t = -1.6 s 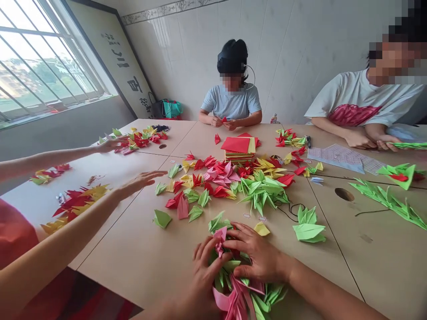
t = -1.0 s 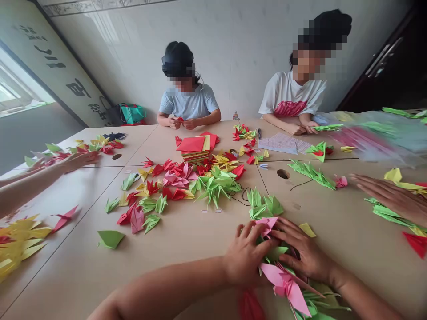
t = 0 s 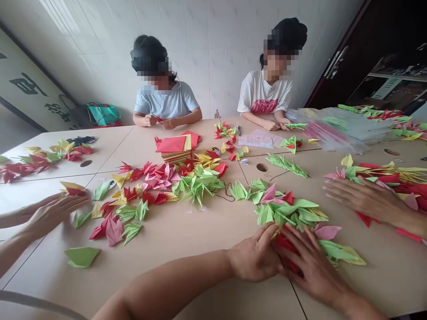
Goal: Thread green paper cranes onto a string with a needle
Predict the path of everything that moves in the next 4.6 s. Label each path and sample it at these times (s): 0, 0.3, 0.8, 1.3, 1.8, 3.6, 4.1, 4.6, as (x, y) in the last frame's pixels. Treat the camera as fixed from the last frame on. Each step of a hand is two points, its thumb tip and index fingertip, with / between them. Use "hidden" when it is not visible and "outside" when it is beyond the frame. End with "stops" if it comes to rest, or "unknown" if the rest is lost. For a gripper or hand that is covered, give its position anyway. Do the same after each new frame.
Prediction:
bunch of pink and green paper cranes: (294, 227) (312, 194) (263, 188) stops
small bunch of green, pink and red cranes: (120, 224) (120, 224) (120, 224) (120, 224) (131, 268) hidden hidden hidden
bunch of red, yellow and green cranes: hidden hidden hidden hidden (97, 208) hidden (142, 274) (157, 296)
left hand: (284, 277)/(279, 225) (247, 257)/(251, 219) (131, 241)/(132, 220) (98, 222)/(93, 208) (128, 256)/(128, 236) unknown
right hand: (280, 266)/(270, 241) (309, 220)/(302, 209) (244, 195)/(243, 183) (157, 204)/(159, 185) (108, 267)/(112, 240) unknown

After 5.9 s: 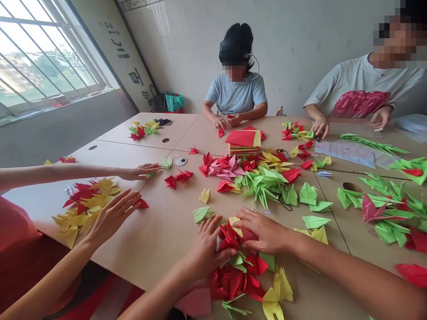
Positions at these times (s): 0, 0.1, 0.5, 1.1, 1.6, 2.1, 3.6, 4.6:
bunch of red, yellow and green cranes: (240, 262) (257, 264) (256, 253) (372, 281) (413, 274) (419, 258) hidden hidden
cluster of red paper cranes: (178, 179) (178, 179) (178, 179) (178, 179) (178, 179) (178, 179) (177, 180) (196, 210)
folded green paper crane: (167, 163) (167, 163) (167, 163) (167, 163) (167, 163) (167, 163) (167, 163) (177, 159)
left hand: (235, 253)/(229, 227) (250, 259)/(243, 227) (205, 306)/(231, 240) outside/(375, 281) (306, 257)/(311, 224) (346, 288)/(346, 246) (188, 175)/(187, 171) (185, 161)/(182, 157)
right hand: (244, 247)/(231, 226) (260, 249)/(245, 229) outside/(302, 266) (406, 295)/(387, 273) outside/(416, 308) outside (354, 247)/(351, 228) (256, 255)/(251, 241)

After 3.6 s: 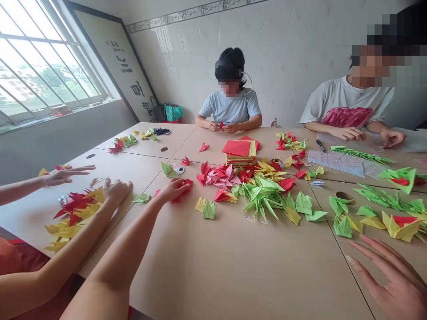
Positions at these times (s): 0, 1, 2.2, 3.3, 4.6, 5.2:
string of green paper cranes: (262, 196) (262, 196) (262, 196) (266, 195) (256, 230) (273, 241)
cluster of red paper cranes: (175, 189) (194, 221) (196, 221) (189, 209) stops
folded green paper crane: (169, 170) (175, 169) (194, 169) stops
left hand: (186, 185)/(185, 180) (183, 170)/(181, 166) (197, 237)/(202, 223) (258, 212)/(268, 206) (249, 240)/(248, 243) (238, 232)/(261, 222)
right hand: (352, 259)/(347, 239) (255, 269)/(249, 253) (251, 265)/(243, 247) (290, 229)/(285, 222) (277, 244)/(273, 241) (319, 262)/(324, 266)

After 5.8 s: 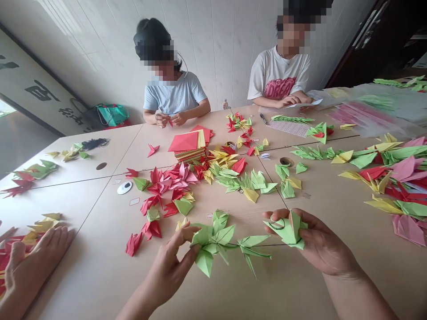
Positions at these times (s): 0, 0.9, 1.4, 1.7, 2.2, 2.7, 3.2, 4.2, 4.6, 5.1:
string of green paper cranes: (230, 240) (223, 260) (223, 253) (216, 253) (216, 254) (221, 257) (216, 261) (223, 269) (220, 272) (212, 277)
left hand: (195, 247)/(196, 248) (215, 297)/(208, 245) (197, 264)/(204, 248) (180, 256)/(187, 245) (184, 257)/(193, 249) (205, 295)/(201, 249) (167, 277)/(177, 248) (239, 275)/(247, 279) (240, 284)/(250, 287) (223, 274)/(231, 282)
right hand: (299, 229)/(288, 227) (275, 218)/(275, 219) (285, 235)/(278, 219) (285, 233)/(279, 222) (295, 230)/(288, 221) (302, 230)/(299, 224) (301, 235)/(300, 229) (282, 286)/(271, 271) (255, 291)/(252, 293) (348, 254)/(353, 267)

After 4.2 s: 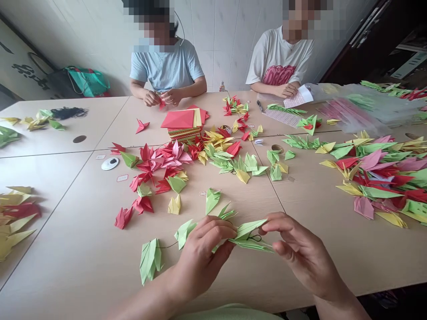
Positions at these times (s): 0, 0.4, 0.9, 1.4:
string of green paper cranes: (220, 231) (217, 234) (210, 239) (218, 236)
left hand: (231, 239)/(240, 240) (233, 246)/(243, 246) (216, 240)/(224, 245) (211, 250)/(217, 231)
right hand: (271, 244)/(261, 233) (245, 251)/(243, 252) (328, 216)/(328, 227) (284, 233)/(281, 219)

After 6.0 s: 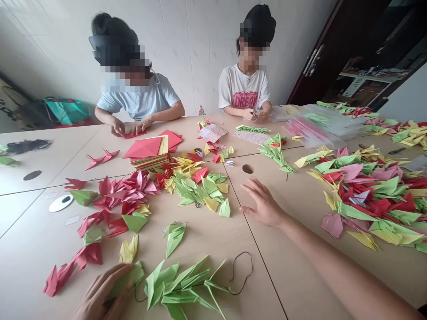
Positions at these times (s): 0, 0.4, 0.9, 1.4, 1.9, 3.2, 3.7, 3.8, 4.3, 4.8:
string of green paper cranes: (181, 286) (181, 288) (180, 286) (181, 286) (181, 286) hidden hidden hidden (186, 293) (183, 297)
folded green paper crane: (225, 209) (225, 209) (247, 210) (243, 202) (243, 200) (311, 203) (319, 194) (322, 190) hidden hidden
bunch of green and yellow cranes: (199, 190) (199, 190) (199, 190) (199, 190) (199, 190) (199, 190) (199, 190) (199, 190) (199, 190) (194, 204)
right hand: (240, 207)/(239, 186) (218, 206)/(215, 187) (221, 190)/(213, 180) (238, 190)/(232, 184) (248, 194)/(238, 193) (253, 185)/(252, 177) (316, 213)/(310, 201) (321, 206)/(316, 196) (294, 204)/(291, 186) (163, 229)/(174, 236)

